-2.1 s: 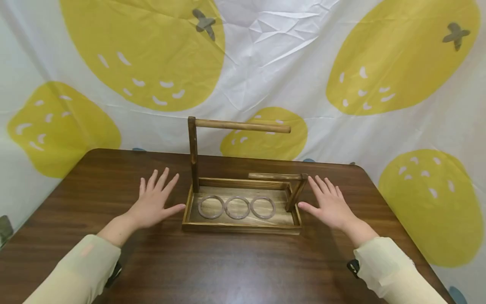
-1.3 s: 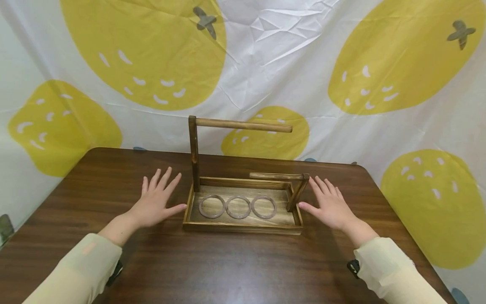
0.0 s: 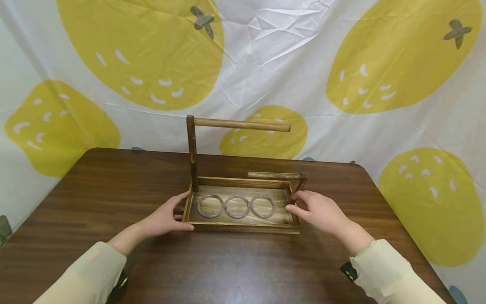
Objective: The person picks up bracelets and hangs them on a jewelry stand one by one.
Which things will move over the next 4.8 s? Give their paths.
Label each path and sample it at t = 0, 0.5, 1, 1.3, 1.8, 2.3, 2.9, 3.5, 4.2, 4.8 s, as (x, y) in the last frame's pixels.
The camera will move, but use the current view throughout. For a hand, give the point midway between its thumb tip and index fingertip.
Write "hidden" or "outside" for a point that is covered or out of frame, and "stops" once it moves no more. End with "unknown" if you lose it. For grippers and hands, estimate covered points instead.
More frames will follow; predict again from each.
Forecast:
right hand: (289, 201) (278, 196) (267, 195) (262, 197) (258, 198) (257, 200) (256, 201) (258, 201) stops

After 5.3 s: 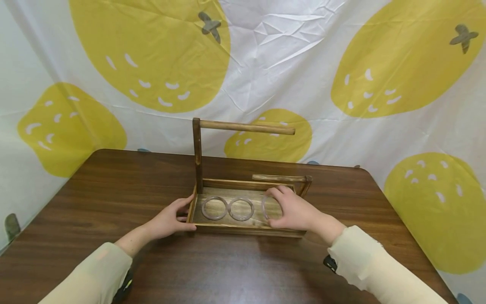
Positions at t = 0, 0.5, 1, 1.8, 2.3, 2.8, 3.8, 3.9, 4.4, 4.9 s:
translucent pale pink bangle: (272, 207) (274, 205) (277, 199) (285, 184) (291, 172) (296, 163) (304, 144) (304, 143) (301, 139) (297, 135)
right hand: (267, 204) (269, 204) (272, 198) (281, 180) (289, 168) (294, 157) (304, 139) (303, 138) (301, 133) (296, 130)

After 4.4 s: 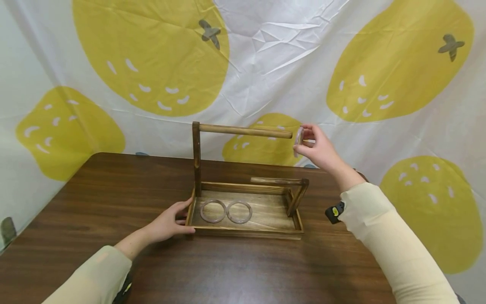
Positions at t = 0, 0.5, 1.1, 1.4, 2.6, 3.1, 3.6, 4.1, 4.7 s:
translucent pale pink bangle: (298, 142) (294, 138) (289, 133) (285, 132) (266, 127) (257, 127) (250, 127) (241, 128) (233, 128)
right hand: (298, 136) (293, 133) (287, 129) (284, 128) (266, 126) (258, 126) (251, 127) (244, 127) (235, 128)

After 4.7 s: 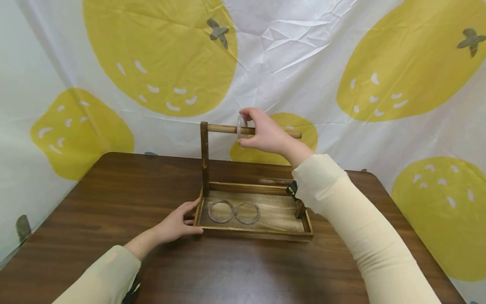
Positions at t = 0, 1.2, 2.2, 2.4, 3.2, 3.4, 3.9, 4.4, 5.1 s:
translucent pale pink bangle: (241, 128) (231, 135) stops
right hand: (242, 128) (232, 135) (231, 135) (231, 134) (235, 150) (235, 157) (235, 172) (234, 189) (234, 200)

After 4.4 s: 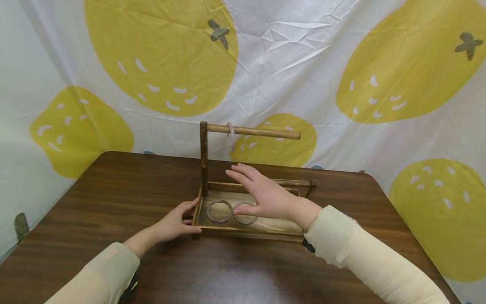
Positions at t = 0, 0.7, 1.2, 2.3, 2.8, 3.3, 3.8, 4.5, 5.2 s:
right hand: (233, 189) (233, 200) (237, 202) (241, 203) (239, 205) stops

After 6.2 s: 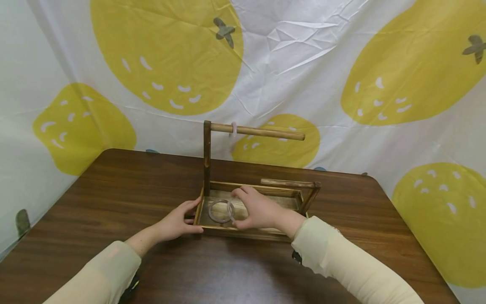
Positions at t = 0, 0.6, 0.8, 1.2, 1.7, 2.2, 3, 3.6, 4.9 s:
translucent pale pink bangle: (238, 210) (237, 204) (238, 199) (238, 190) (241, 181) (245, 178) (270, 168) (287, 163) (309, 153)
right hand: (235, 206) (235, 200) (235, 196) (236, 187) (240, 179) (244, 175) (268, 164) (284, 160) (307, 147)

